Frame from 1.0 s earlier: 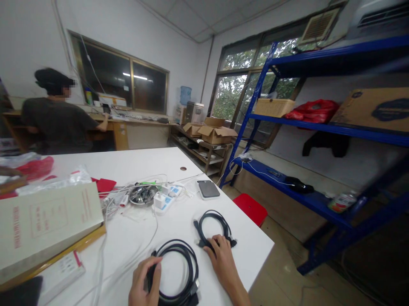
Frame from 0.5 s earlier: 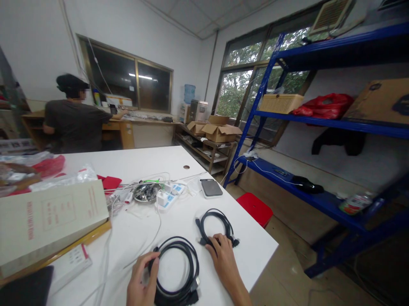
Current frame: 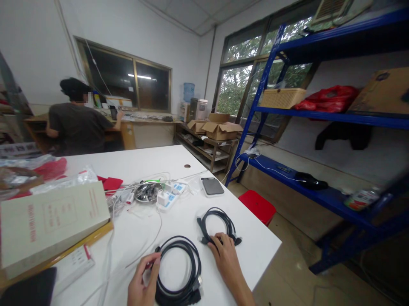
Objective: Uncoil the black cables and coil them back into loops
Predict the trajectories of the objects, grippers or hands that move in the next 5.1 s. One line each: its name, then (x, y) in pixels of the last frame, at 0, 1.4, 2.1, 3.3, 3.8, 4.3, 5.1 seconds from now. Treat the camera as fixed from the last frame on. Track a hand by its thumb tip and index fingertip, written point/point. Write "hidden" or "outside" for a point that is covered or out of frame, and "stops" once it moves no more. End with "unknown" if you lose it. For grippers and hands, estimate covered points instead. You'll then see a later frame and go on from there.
black cable: (218, 226) (246, 183) (201, 235) (241, 240) (225, 252) (181, 262) (178, 256)
left hand: (160, 261)/(159, 257) (159, 264)/(159, 256) (165, 264)/(172, 248) (163, 266)/(166, 246) (166, 263)/(169, 249) (167, 262)/(175, 255) (163, 287)/(173, 264)
right hand: (211, 243)/(210, 238) (282, 165)/(267, 167) (236, 224)/(223, 220) (351, 258)/(328, 248) (300, 252)/(284, 241) (177, 295)/(170, 280) (182, 300)/(173, 298)

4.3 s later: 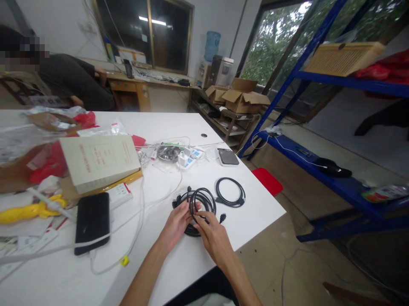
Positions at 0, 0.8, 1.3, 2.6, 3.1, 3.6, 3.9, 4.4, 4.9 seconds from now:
black cable: (230, 192) (230, 192) (230, 192) (241, 195) (244, 196) (249, 198) (234, 209) (244, 210) (262, 215)
left hand: (190, 203)/(195, 201) (189, 217)/(196, 205) (190, 211)/(187, 201) (186, 205)/(189, 200) (186, 204)/(189, 200) (202, 213)/(206, 208) (226, 212)/(224, 211) (187, 199)/(193, 197) (141, 189)/(148, 187)
right hand: (198, 225)/(191, 216) (201, 229)/(194, 226) (199, 229)/(194, 223) (229, 202)/(233, 206) (235, 200)/(237, 206) (248, 204)/(246, 214) (217, 228)/(218, 222) (275, 214)/(263, 219) (348, 232)/(337, 231)

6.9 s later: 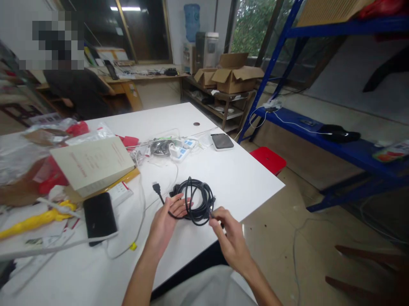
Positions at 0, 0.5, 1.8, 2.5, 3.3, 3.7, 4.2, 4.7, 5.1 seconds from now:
black cable: (195, 202) (194, 202) (196, 197) (195, 194) (208, 193) (219, 177) (218, 177) hidden hidden
bundle of coiled black cables: (194, 199) (194, 199) (194, 199) (194, 198) (207, 196) (218, 179) stops
left hand: (170, 196)/(183, 195) (170, 193)/(180, 203) (184, 196)/(181, 191) (181, 197)/(178, 184) (190, 198)/(188, 189) (184, 196)/(183, 191) (154, 224)/(159, 218) (115, 208)/(83, 207) (114, 208)/(82, 205)
right hand: (213, 221)/(210, 221) (203, 229)/(193, 228) (208, 189)/(205, 183) (195, 204)/(197, 195) (204, 213)/(210, 207) (216, 193)/(219, 185) (221, 197)/(229, 182) stops

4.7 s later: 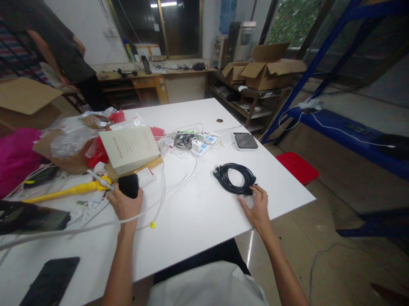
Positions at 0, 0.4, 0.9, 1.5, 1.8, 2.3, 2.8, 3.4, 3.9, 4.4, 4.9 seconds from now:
left hand: (141, 188)/(118, 183) (140, 188)/(117, 181) (143, 186)/(119, 181) (146, 191)/(127, 184) (145, 195)/(131, 186) (147, 199)/(134, 192) (151, 195)/(137, 188) (149, 207)/(126, 197) (146, 208)/(127, 199) (140, 210)/(131, 204) (139, 212)/(135, 206)
right hand: (240, 197)/(250, 186) (241, 197)/(250, 186) (242, 197)/(250, 186) (242, 196)/(250, 187) (243, 196)/(250, 187) (244, 195)/(250, 186) (244, 194)/(250, 185) (244, 194)/(251, 185) (232, 191)/(232, 181) (231, 188)/(231, 181) (233, 186)/(232, 181)

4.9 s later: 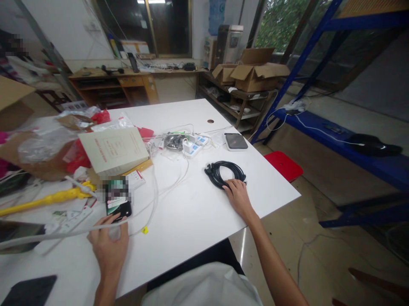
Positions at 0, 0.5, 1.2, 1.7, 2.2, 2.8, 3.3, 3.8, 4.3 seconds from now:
black cable: hidden hidden (226, 172) (227, 172) (230, 173) (262, 156) (244, 177) (230, 192) (219, 204)
left hand: (126, 219)/(121, 214) (134, 207)/(122, 200) (135, 202)/(122, 195) (134, 202)/(123, 196) (134, 202)/(123, 197) (133, 204)/(123, 198) (132, 204)/(121, 198) (137, 210)/(128, 203) (171, 225)/(171, 213)
right hand: (224, 187)/(223, 182) (224, 187)/(224, 182) (226, 185)/(223, 181) (228, 184)/(225, 182) (229, 183)/(226, 182) (297, 137)/(284, 149) unknown

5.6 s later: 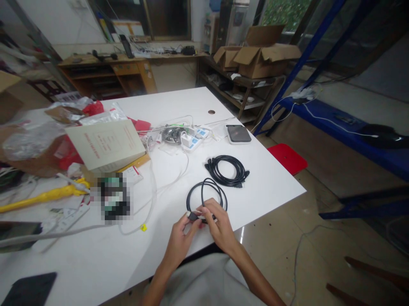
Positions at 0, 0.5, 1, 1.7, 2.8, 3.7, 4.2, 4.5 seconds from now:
black cable: hidden hidden hidden hidden (227, 168) (244, 159) (268, 169) (227, 191)
black cable: (207, 201) (224, 190) (238, 203) (183, 218) (196, 193) stops
left hand: (200, 220)/(201, 214) (142, 212)/(146, 207) (131, 215)/(140, 209) (166, 209)/(175, 205) (180, 194)/(170, 184) (177, 200)/(177, 191) (196, 206)/(197, 195) (196, 212)/(208, 207)
right hand: (205, 210)/(199, 215) (334, 194)/(309, 199) outside/(374, 223) (194, 230)/(194, 236) (200, 211)/(200, 207) (247, 163)/(244, 169) (305, 183)/(286, 188) (252, 199)/(244, 204)

